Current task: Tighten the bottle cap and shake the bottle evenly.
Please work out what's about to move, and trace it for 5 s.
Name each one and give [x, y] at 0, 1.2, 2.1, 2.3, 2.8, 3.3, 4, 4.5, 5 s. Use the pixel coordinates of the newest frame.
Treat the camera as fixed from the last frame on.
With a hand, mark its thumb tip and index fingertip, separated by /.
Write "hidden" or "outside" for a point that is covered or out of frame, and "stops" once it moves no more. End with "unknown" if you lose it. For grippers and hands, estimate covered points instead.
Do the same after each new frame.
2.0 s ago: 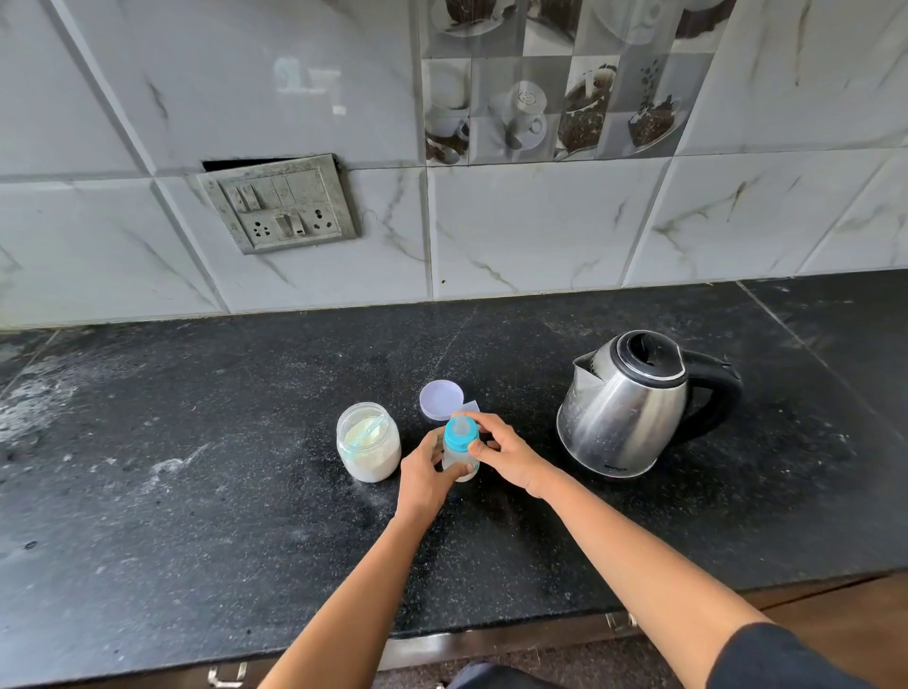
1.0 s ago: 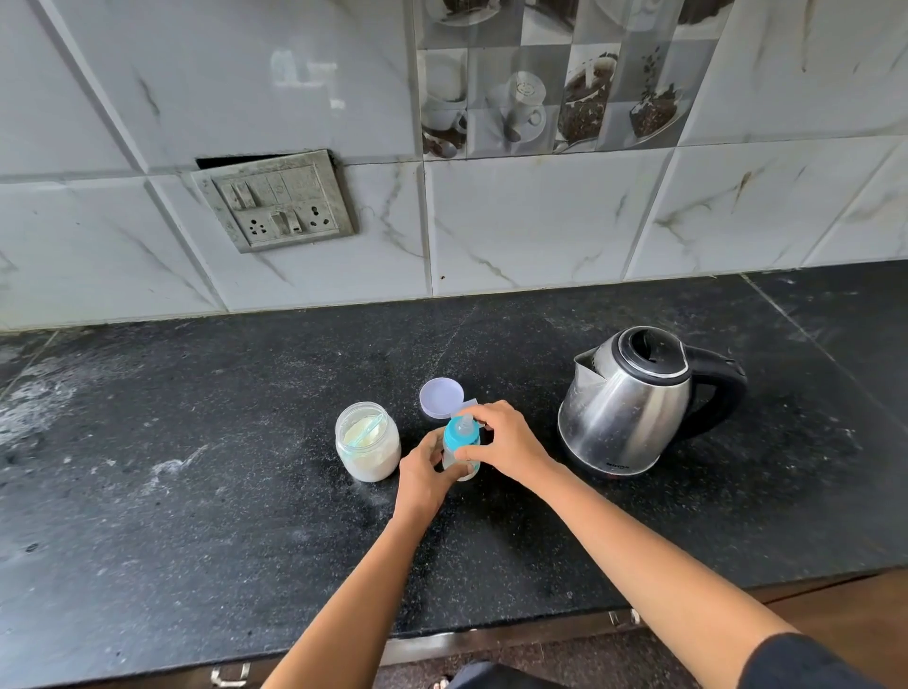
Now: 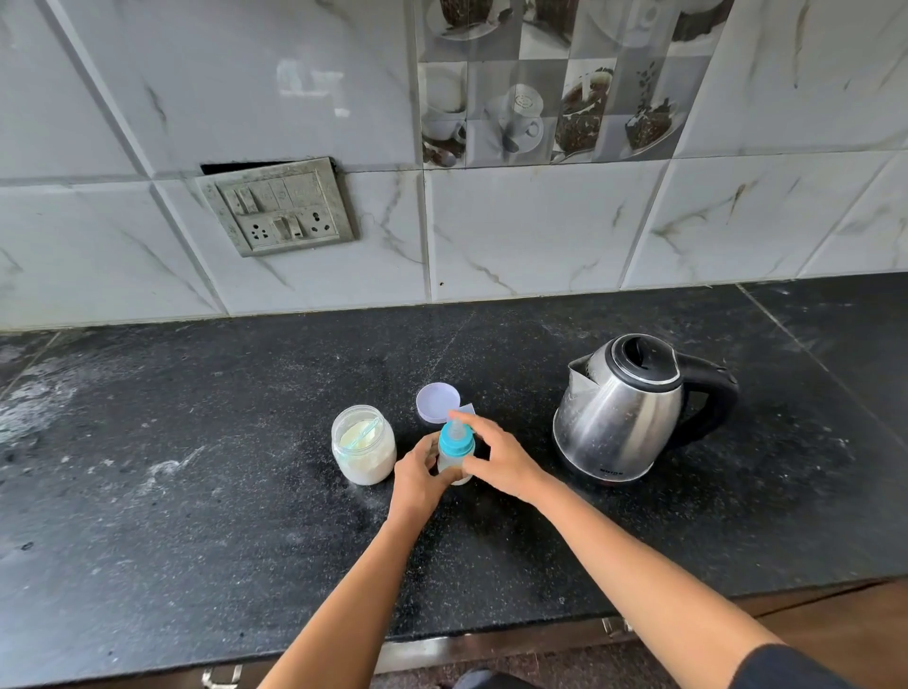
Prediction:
baby bottle with printed pattern: [455, 465] [457, 465] [455, 464] [455, 462] [456, 463] [455, 465] [455, 465] [449, 464] [475, 449]
blue screw ring with teat: [457, 439] [457, 437] [455, 439] [454, 439] [455, 439] [453, 446] [454, 444] [451, 440] [478, 411]
clear dome bottle cap: [465, 411] [465, 411] [465, 411] [465, 411] [479, 397] [458, 416] [453, 429] [449, 431] [487, 396]
left hand: [466, 473]/[451, 436] [466, 472]/[453, 439] [469, 472]/[448, 441] [465, 476]/[444, 439] [462, 475]/[445, 439] [464, 475]/[446, 442] [466, 475]/[447, 443] [463, 470]/[450, 442] [485, 453]/[470, 423]
right hand: [463, 464]/[450, 415] [441, 458]/[453, 423] [458, 457]/[473, 428] [494, 408]/[483, 385] [477, 416]/[468, 376] [458, 445]/[446, 406] [462, 453]/[450, 419] [447, 457]/[447, 415] [482, 400]/[477, 359]

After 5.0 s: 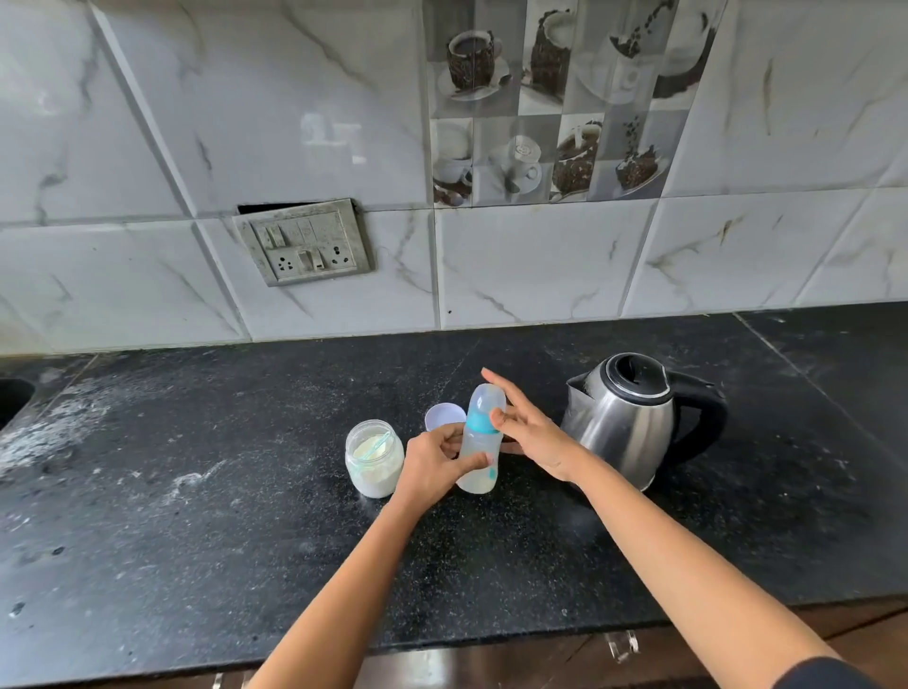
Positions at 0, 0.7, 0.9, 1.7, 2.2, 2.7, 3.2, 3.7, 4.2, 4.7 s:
baby bottle with printed pattern: [480, 457] [511, 437] [509, 432] [509, 398] [504, 395] [500, 408] [508, 407] [518, 381] [509, 402] [506, 408]
blue screw ring with teat: [482, 422] [505, 399] [500, 389] [515, 368] [501, 356] [497, 367] [507, 366] [526, 342] [512, 354] [506, 359]
clear dome bottle cap: [488, 401] [505, 387] [503, 375] [520, 357] [504, 346] [498, 356] [511, 356] [533, 335] [518, 342] [513, 344]
left hand: [489, 461]/[475, 435] [428, 465]/[433, 475] [424, 508]/[420, 510] [422, 525]/[410, 504] [428, 531]/[408, 504] stops
right hand: [486, 411]/[481, 374] [532, 382]/[493, 392] [513, 375]/[495, 375] [526, 360]/[500, 370] [520, 348]/[487, 363] [515, 356]/[483, 367] [524, 360]/[492, 373] [542, 329]/[507, 343] [526, 345]/[493, 358] [529, 348]/[488, 370]

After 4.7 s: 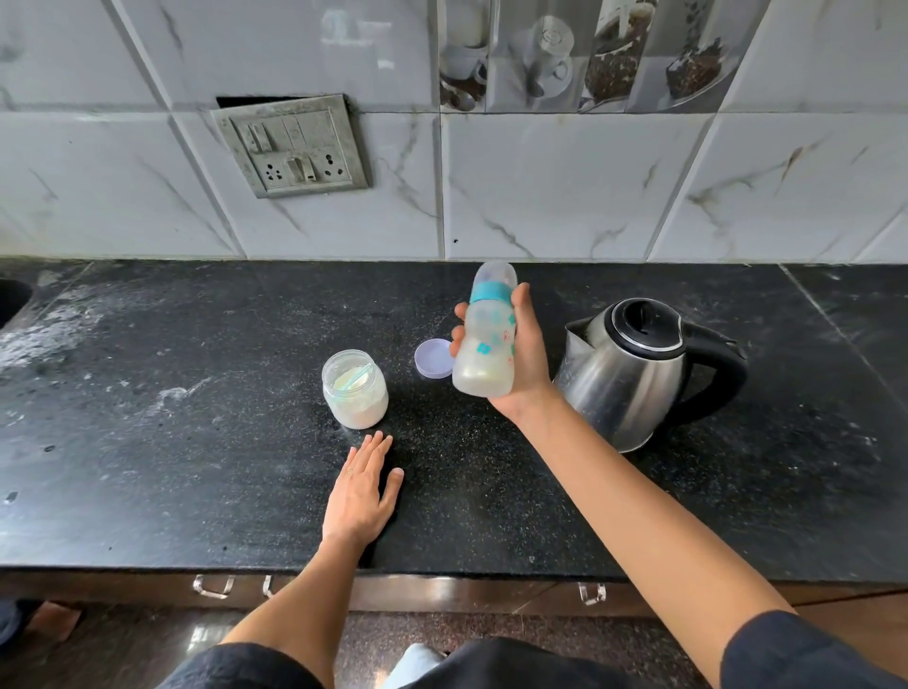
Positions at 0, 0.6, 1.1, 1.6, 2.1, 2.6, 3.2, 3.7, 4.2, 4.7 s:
baby bottle with printed pattern: [485, 348] [482, 355] [492, 331] [472, 359] [494, 313] [470, 347] [471, 342] [489, 305] [477, 334] [495, 301]
blue screw ring with teat: [491, 293] [488, 301] [508, 286] [475, 302] [515, 262] [474, 285] [472, 279] [505, 247] [479, 271] [511, 244]
clear dome bottle cap: [495, 274] [493, 282] [514, 273] [478, 279] [522, 247] [479, 261] [477, 254] [511, 229] [480, 247] [517, 228]
right hand: [520, 282]/[467, 303] [519, 290]/[466, 310] [533, 275]/[482, 286] [503, 288]/[452, 301] [537, 253]/[486, 266] [506, 273]/[449, 293] [505, 268]/[448, 291] [528, 234]/[475, 254] [508, 258]/[451, 285] [533, 234]/[484, 253]

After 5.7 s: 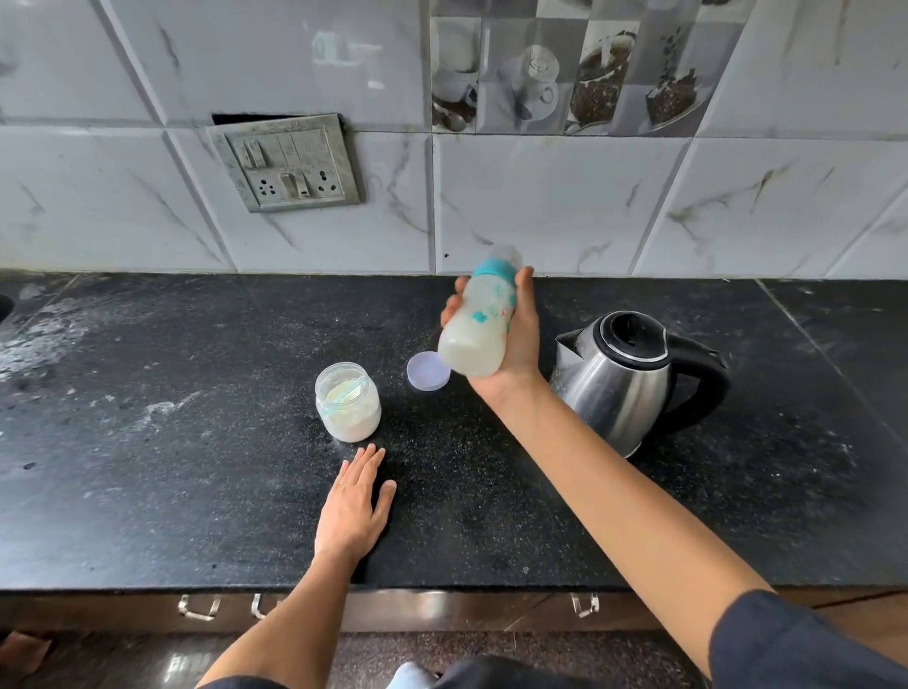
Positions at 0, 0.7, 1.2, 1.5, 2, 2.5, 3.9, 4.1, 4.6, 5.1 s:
baby bottle with printed pattern: [478, 327] [470, 339] [492, 326] [473, 337] [461, 377] [483, 325] [458, 355] [474, 327] [457, 355] [477, 353]
blue screw ring with teat: [494, 271] [478, 278] [507, 271] [483, 280] [462, 315] [500, 271] [461, 288] [490, 273] [459, 291] [478, 291]
clear dome bottle cap: [501, 254] [484, 257] [513, 253] [490, 260] [464, 291] [507, 257] [465, 262] [498, 257] [461, 264] [481, 267]
right hand: [515, 262]/[462, 279] [505, 267]/[451, 291] [527, 260]/[477, 280] [505, 266]/[452, 288] [494, 299]/[437, 326] [519, 259]/[467, 279] [492, 274]/[435, 299] [513, 261]/[460, 278] [486, 276]/[427, 309] [502, 278]/[445, 302]

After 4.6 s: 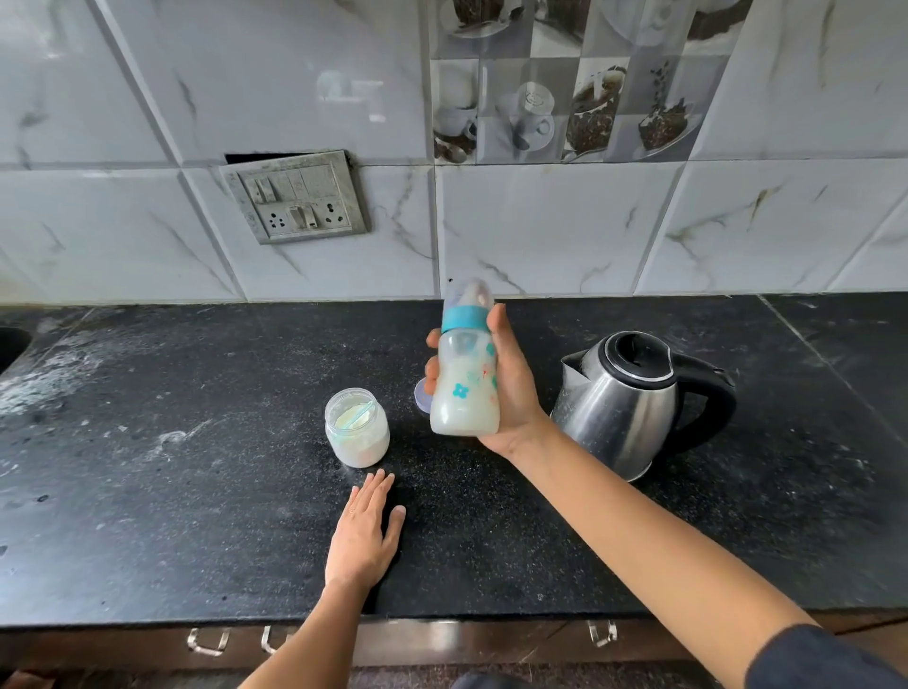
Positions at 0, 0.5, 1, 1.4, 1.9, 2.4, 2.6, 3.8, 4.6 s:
baby bottle with printed pattern: [465, 381] [484, 377] [479, 394] [485, 392] [479, 367] [482, 388] [472, 372] [482, 372] [481, 357]
blue screw ring with teat: [465, 318] [484, 318] [468, 331] [477, 327] [479, 307] [472, 325] [475, 312] [474, 309] [483, 297]
clear dome bottle cap: [467, 293] [486, 295] [468, 306] [477, 304] [479, 285] [472, 298] [481, 287] [471, 283] [486, 275]
right hand: [491, 303]/[435, 336] [507, 304]/[452, 328] [478, 326]/[448, 287] [490, 320]/[445, 335] [483, 299]/[445, 308] [481, 304]/[458, 284] [490, 294]/[475, 274] [491, 290]/[454, 295] [495, 285]/[453, 302]

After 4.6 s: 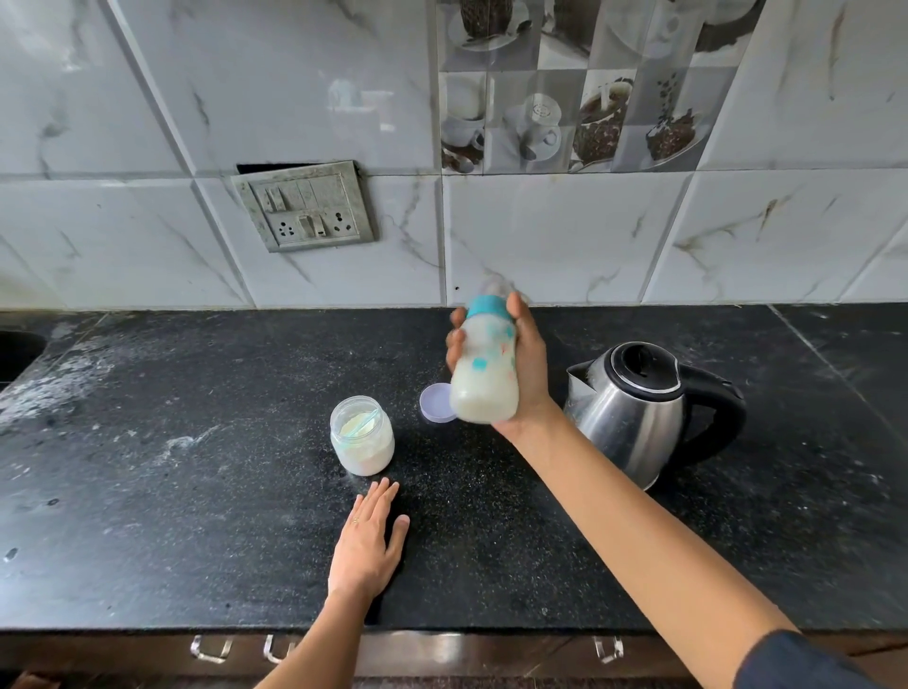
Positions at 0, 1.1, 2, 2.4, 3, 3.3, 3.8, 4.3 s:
blue screw ring with teat: [488, 308] [479, 317] [471, 316] [482, 299] [465, 304] [473, 291] [465, 307] [473, 309]
clear dome bottle cap: [491, 287] [478, 293] [470, 290] [488, 280] [461, 277] [471, 265] [462, 282] [474, 293]
right hand: [500, 297]/[457, 313] [491, 298]/[449, 316] [493, 299]/[452, 310] [492, 285]/[448, 302] [474, 283]/[433, 280] [482, 273]/[440, 283] [477, 292]/[435, 298] [479, 291]/[441, 317]

